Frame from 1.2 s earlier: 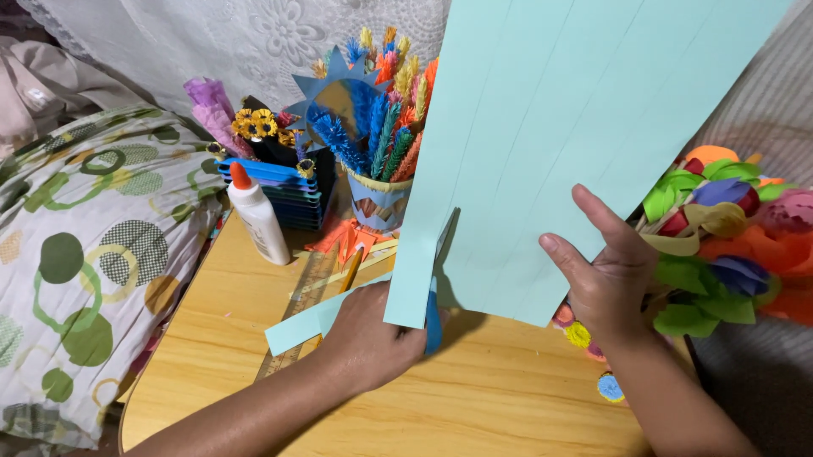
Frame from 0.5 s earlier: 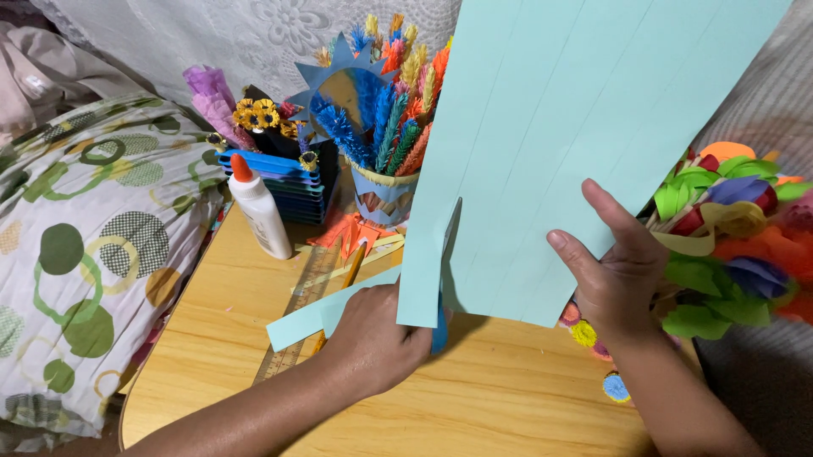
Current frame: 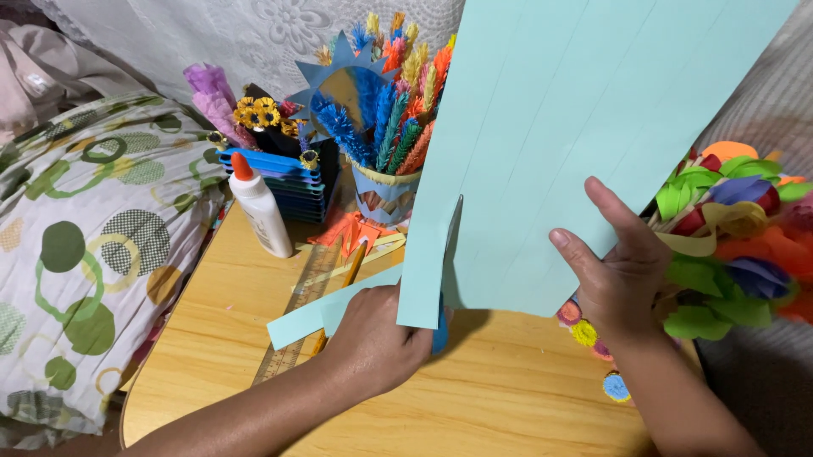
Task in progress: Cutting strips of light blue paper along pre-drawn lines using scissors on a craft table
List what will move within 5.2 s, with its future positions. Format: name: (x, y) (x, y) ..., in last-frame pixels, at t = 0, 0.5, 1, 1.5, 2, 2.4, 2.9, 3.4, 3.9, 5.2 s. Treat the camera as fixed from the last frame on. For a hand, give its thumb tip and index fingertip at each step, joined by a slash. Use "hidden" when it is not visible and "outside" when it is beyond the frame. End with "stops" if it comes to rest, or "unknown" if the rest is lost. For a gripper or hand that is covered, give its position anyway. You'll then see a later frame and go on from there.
light blue lined paper sheet: (569, 127) (567, 127) (547, 138) (551, 139) (551, 141) (551, 143) (542, 172) (551, 166) (552, 173) (537, 158)
left hand: (419, 316)/(418, 319) (419, 316)/(423, 320) (439, 316)/(414, 323) (427, 327)/(432, 324) (421, 329)/(430, 321) (425, 331)/(429, 317) (429, 340)/(434, 320) (435, 323)/(402, 318) (422, 343)/(434, 326) (414, 314)/(412, 309)
right hand: (559, 232)/(592, 188) (560, 233)/(593, 187) (548, 240)/(577, 198) (548, 239)/(576, 197) (548, 238)/(578, 196) (549, 239)/(578, 196) (575, 258)/(608, 182) (568, 252)/(597, 197) (567, 254)/(599, 198) (561, 238)/(566, 209)

